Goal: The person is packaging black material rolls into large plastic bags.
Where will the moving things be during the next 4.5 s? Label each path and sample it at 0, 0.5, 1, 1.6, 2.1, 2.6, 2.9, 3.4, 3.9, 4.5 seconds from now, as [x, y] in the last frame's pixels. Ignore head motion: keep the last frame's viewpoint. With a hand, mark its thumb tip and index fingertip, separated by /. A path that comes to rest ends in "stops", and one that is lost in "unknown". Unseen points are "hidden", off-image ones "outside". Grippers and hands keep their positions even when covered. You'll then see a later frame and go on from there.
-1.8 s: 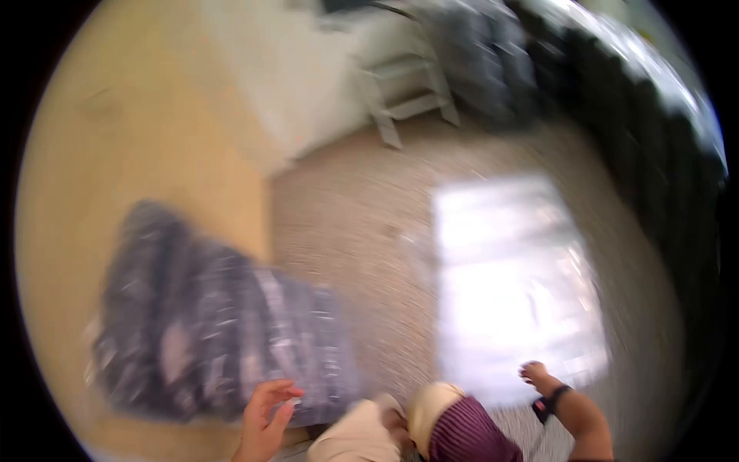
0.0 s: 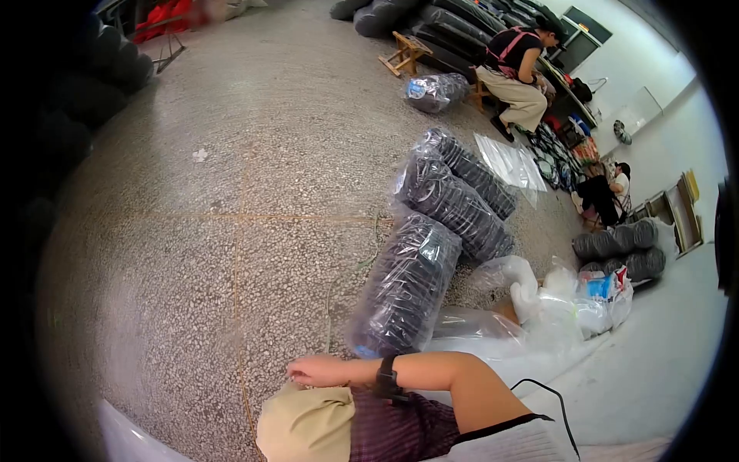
large clear plastic bag: hidden [166, 403] [182, 412] [208, 366] [247, 294] [201, 289] [197, 286] [198, 287] [205, 304] [212, 302]
spare clear plastic bags: hidden hidden [165, 461] [182, 425] [172, 352] [115, 272] [118, 283] stops

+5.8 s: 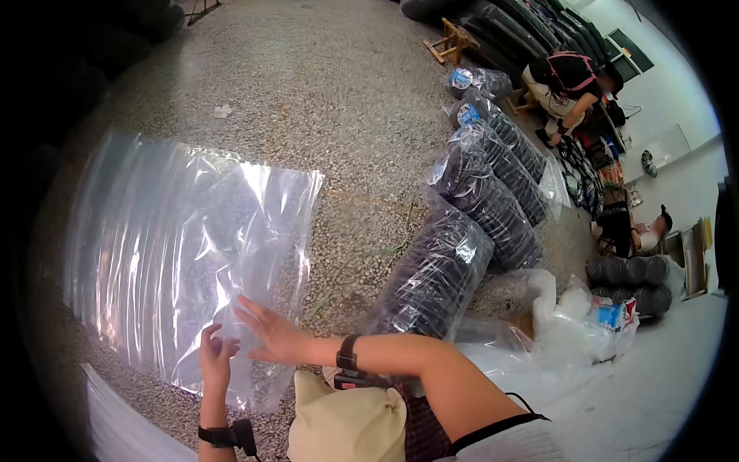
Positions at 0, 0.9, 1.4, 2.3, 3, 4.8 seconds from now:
large clear plastic bag: [214, 266] [209, 276] [212, 269] [149, 292] [143, 321] hidden
wrapped black roll: [436, 277] [436, 277] [433, 287] [318, 282] [198, 309] hidden
left hand: [229, 340]/[222, 328] [198, 341]/[195, 341] [230, 340]/[230, 341] [198, 350]/[208, 329] [326, 406]/[326, 369] unknown
right hand: [249, 351]/[238, 307] [293, 371]/[273, 359] [422, 365]/[396, 328] [350, 321]/[338, 284] [221, 302]/[213, 286] unknown

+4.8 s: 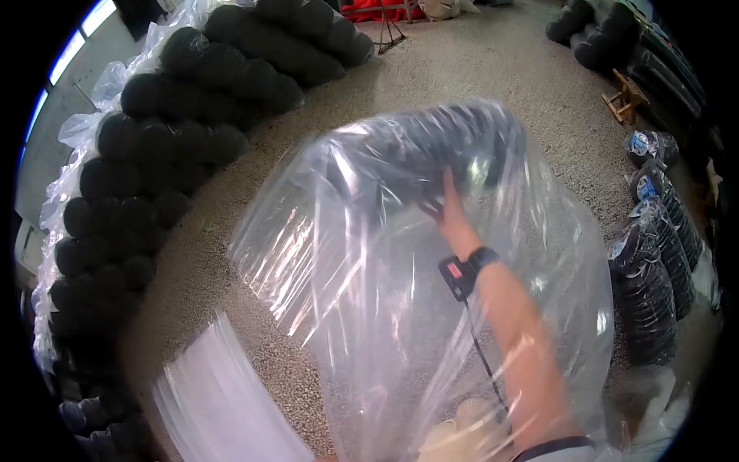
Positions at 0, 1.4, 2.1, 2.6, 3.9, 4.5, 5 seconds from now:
large clear plastic bag: hidden [392, 237] [401, 250] [401, 265] [414, 203] [455, 210] [469, 213]
wrapped black roll: [641, 298] [524, 304] [435, 270] [397, 249] [361, 178] stops
wrapped black roll: [664, 260] [664, 260] [664, 260] [664, 260] [664, 260] [660, 258] [643, 317]

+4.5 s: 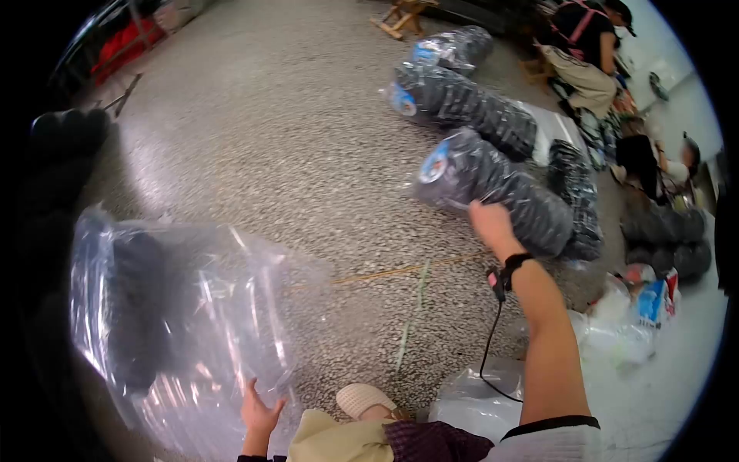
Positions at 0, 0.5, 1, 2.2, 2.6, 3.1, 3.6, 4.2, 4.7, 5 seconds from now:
large clear plastic bag: [191, 318] [192, 331] [130, 341] [121, 284] [183, 298] [177, 289] [177, 310] stops
wrapped black roll: [497, 191] [500, 265] [317, 372] [163, 303] stops
wrapped black roll: [464, 110] [464, 110] [464, 110] [464, 110] [446, 112] [427, 156] [343, 246] [392, 262] [387, 262] [377, 273]
left hand: [272, 399]/[256, 383] [260, 389]/[257, 373] [258, 401]/[246, 374] [263, 395]/[252, 386] [247, 346]/[227, 336] [249, 353]/[232, 338] [309, 368]/[284, 320] [342, 346]/[315, 320] [340, 360]/[315, 339] [306, 358]/[300, 344]
right hand: [478, 216]/[482, 216] [530, 248]/[533, 263] [309, 374]/[322, 372] [205, 388]/[193, 359] [381, 113]/[392, 83] [377, 222]/[379, 222] [343, 332]/[342, 309] [393, 352]/[407, 329] [361, 342]/[378, 326] [370, 375]/[384, 337]

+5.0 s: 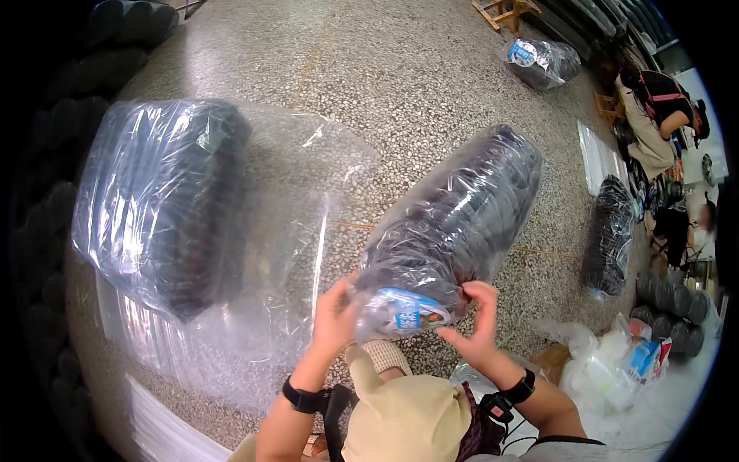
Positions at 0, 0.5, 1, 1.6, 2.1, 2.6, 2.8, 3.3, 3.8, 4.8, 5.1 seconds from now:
large clear plastic bag: [219, 214] [219, 214] [206, 207] [190, 219] [198, 217] [194, 224] [181, 232] [173, 231] [166, 245] [182, 278] [193, 283]
wrapped black roll: [453, 231] [451, 231] [495, 231] [403, 286] [334, 235] [279, 209] [233, 223] [222, 212] [218, 229] [212, 260] [229, 274]
left hand: [366, 297]/[364, 280] [408, 355]/[413, 342] [315, 314]/[287, 293] [276, 289]/[273, 287] [299, 337]/[287, 329] [267, 354]/[262, 358] [247, 342]/[244, 347] [268, 361]/[258, 364] [271, 370]/[263, 371] [320, 380]/[313, 376] [334, 394]/[335, 385]
right hand: [436, 328]/[465, 291] [530, 248]/[496, 249] [548, 201]/[542, 208] [427, 327]/[436, 330] [389, 241]/[388, 219] [314, 304]/[339, 258] [266, 328]/[283, 270] [244, 304]/[234, 282] [272, 328]/[266, 303] [281, 360]/[261, 364] [305, 386]/[285, 385]

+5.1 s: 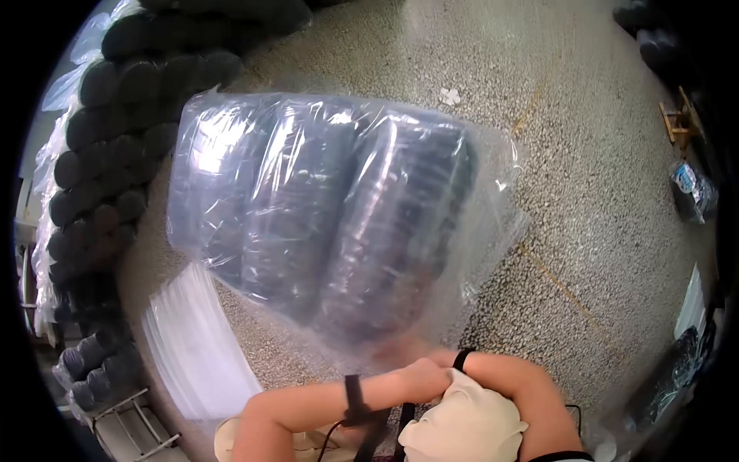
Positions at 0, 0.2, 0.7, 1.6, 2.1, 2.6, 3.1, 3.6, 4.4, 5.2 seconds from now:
large clear plastic bag: [335, 214] [334, 223] [336, 217] [193, 412] outside outside outside outside outside hidden
wrapped black roll: [196, 173] [196, 173] [193, 157] hidden hidden outside hidden hidden hidden hidden
wrapped black roll: [231, 188] [231, 188] [242, 182] [196, 417] outside outside outside outside hidden hidden
wrapped black roll: [294, 208] [294, 208] [287, 206] outside hidden outside outside outside hidden hidden
wrapped black roll: [395, 229] [384, 232] [369, 249] hidden hidden outside outside outside hidden hidden
large clear plastic bag: hidden hidden hidden hidden [203, 353] [203, 353] [203, 353] [209, 350] [333, 274] [406, 175]
left hand: [443, 388]/[447, 381] [423, 328]/[438, 302] [351, 367]/[311, 347] unknown
right hand: [414, 367]/[396, 358] [446, 357]/[431, 348] [461, 184]/[459, 177] [161, 430]/[170, 425] unknown

